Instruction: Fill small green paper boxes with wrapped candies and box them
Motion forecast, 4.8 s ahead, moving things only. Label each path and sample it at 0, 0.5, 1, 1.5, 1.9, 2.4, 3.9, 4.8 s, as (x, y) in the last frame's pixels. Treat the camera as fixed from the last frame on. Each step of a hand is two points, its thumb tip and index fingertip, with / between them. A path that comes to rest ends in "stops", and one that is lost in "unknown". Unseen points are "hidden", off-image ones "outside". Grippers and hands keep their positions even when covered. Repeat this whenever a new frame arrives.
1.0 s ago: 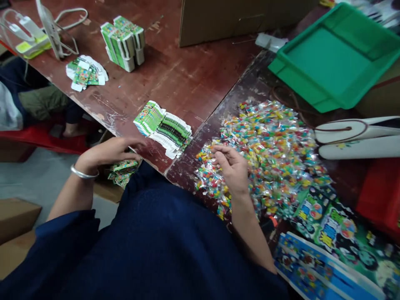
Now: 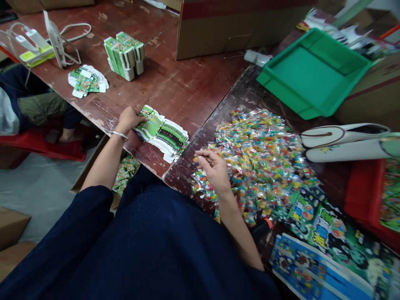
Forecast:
small green paper box: (148, 118) (191, 148) (197, 158) (199, 153) (198, 164) (197, 162) (195, 159) (203, 168)
left hand: (147, 121)/(139, 119) (188, 157)/(188, 144) (195, 166)/(203, 158) (198, 157)/(196, 145) (201, 167)/(200, 153) (196, 165)/(193, 149) (187, 164)/(188, 158) (197, 174)/(199, 168)
right hand: (197, 156)/(195, 153) (198, 147)/(200, 147) (201, 159)/(198, 152) (202, 154)/(203, 154) (205, 154)/(203, 156) (199, 153)/(203, 153) (216, 162)/(217, 158) (217, 161)/(213, 161)

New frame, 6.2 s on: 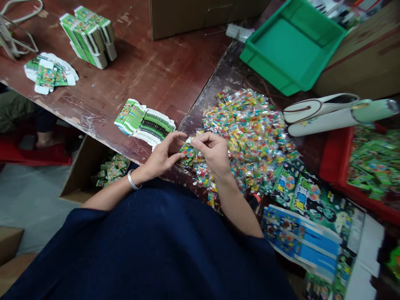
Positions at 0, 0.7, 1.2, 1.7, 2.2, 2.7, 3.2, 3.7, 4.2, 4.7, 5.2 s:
small green paper box: (127, 113) (127, 113) (128, 108) (182, 144) (185, 151) (186, 140) (185, 153) (184, 154) (180, 151) (165, 128) (170, 134)
left hand: (186, 155)/(186, 138) (125, 135)/(125, 130) (127, 112)/(118, 108) (183, 156)/(178, 143) (183, 155)/(189, 154) (186, 145)/(180, 129) (187, 153)/(180, 139) (184, 157)/(180, 140) (182, 147)/(180, 137) (166, 139)/(163, 121) (170, 142)/(171, 131)
right hand: (190, 140)/(194, 145) (196, 144)/(195, 140) (197, 148)/(195, 144) (188, 135)/(190, 139) (189, 149)/(190, 154) (190, 143)/(191, 142) (190, 142)/(193, 142) (186, 141)/(190, 144) (198, 140)/(190, 140) (190, 150)/(188, 138) (190, 149)/(187, 144)

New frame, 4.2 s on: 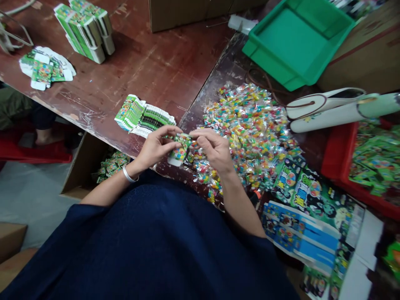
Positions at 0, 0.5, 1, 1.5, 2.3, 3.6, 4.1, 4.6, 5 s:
small green paper box: (180, 148) (165, 124) (171, 131) (188, 141) (189, 137) (180, 150) hidden hidden hidden
small green paper box: hidden (127, 110) (127, 110) (127, 110) (127, 110) (127, 110) (127, 110) (126, 105) (179, 139)
left hand: (182, 144)/(180, 133) (166, 136)/(163, 118) (170, 139)/(171, 128) (184, 149)/(185, 143) (189, 148)/(186, 126) (179, 149)/(182, 138) (126, 122)/(121, 120) (127, 110)/(118, 106) (175, 148)/(171, 139)
right hand: (198, 137)/(190, 137) (191, 147)/(188, 135) (190, 146)/(187, 141) (205, 127)/(205, 132) (198, 139)/(197, 126) (190, 140)/(185, 144) (191, 144)/(189, 140) (191, 144)/(189, 140) (185, 129)/(186, 131)

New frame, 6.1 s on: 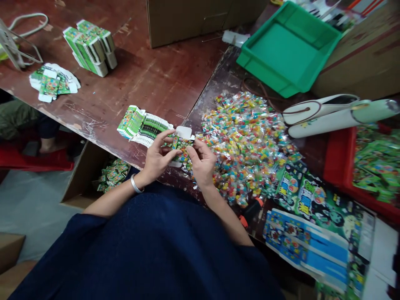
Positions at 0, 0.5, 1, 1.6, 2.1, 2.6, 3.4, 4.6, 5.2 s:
small green paper box: (182, 146) (181, 157) (180, 157) (175, 160) (156, 132) (166, 143) (180, 144) (177, 154) (123, 172)
left hand: (182, 151)/(176, 134) (182, 156)/(178, 143) (179, 159)/(175, 145) (176, 154)/(172, 146) (153, 139)/(150, 125) (169, 149)/(169, 139) (179, 153)/(176, 134) (179, 155)/(179, 139) (138, 163)/(142, 158)
right hand: (187, 147)/(188, 145) (188, 145)/(191, 144) (181, 144)/(186, 146) (186, 146)/(186, 144) (185, 154)/(177, 149) (193, 139)/(195, 141) (188, 142)/(186, 135) (187, 140)/(186, 150) (196, 145)/(195, 143)

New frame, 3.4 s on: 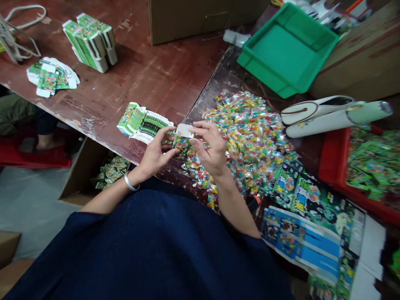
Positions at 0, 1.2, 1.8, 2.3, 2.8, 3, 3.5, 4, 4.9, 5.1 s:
small green paper box: (182, 141) (179, 151) (127, 169) hidden hidden hidden hidden hidden hidden hidden
small green paper box: (129, 116) (129, 116) (129, 116) (140, 122) (150, 129) (155, 131) (172, 151) (157, 182) (160, 180) (166, 185)
left hand: (179, 150)/(177, 131) (179, 153)/(180, 136) (138, 160)/(142, 155) unknown
right hand: (189, 139)/(187, 133) (188, 137)/(187, 147) (197, 142)/(195, 141) (187, 151)/(186, 152) (182, 147)/(182, 145) (180, 143)/(184, 133) (173, 144)/(176, 145) (164, 175)/(171, 176) (166, 170)/(170, 154) (172, 173)/(172, 159)

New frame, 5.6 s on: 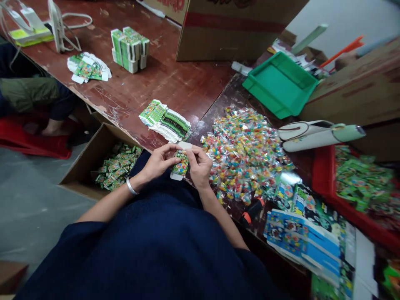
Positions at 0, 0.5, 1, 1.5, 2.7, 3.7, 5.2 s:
small green paper box: (181, 163) (181, 157) (178, 166) (181, 166) (168, 155) (173, 157) (207, 172)
left hand: (184, 160)/(182, 151) (182, 158)/(178, 145) (181, 164)/(180, 147) (183, 163)/(184, 147) (168, 153)/(164, 144) (175, 160)/(176, 153) (204, 175)/(201, 153)
right hand: (188, 151)/(186, 151) (184, 147)/(187, 150) (181, 151)/(187, 154) (186, 149)/(190, 156) (171, 153)/(177, 144) (216, 150)/(218, 151) (208, 171)/(211, 159)

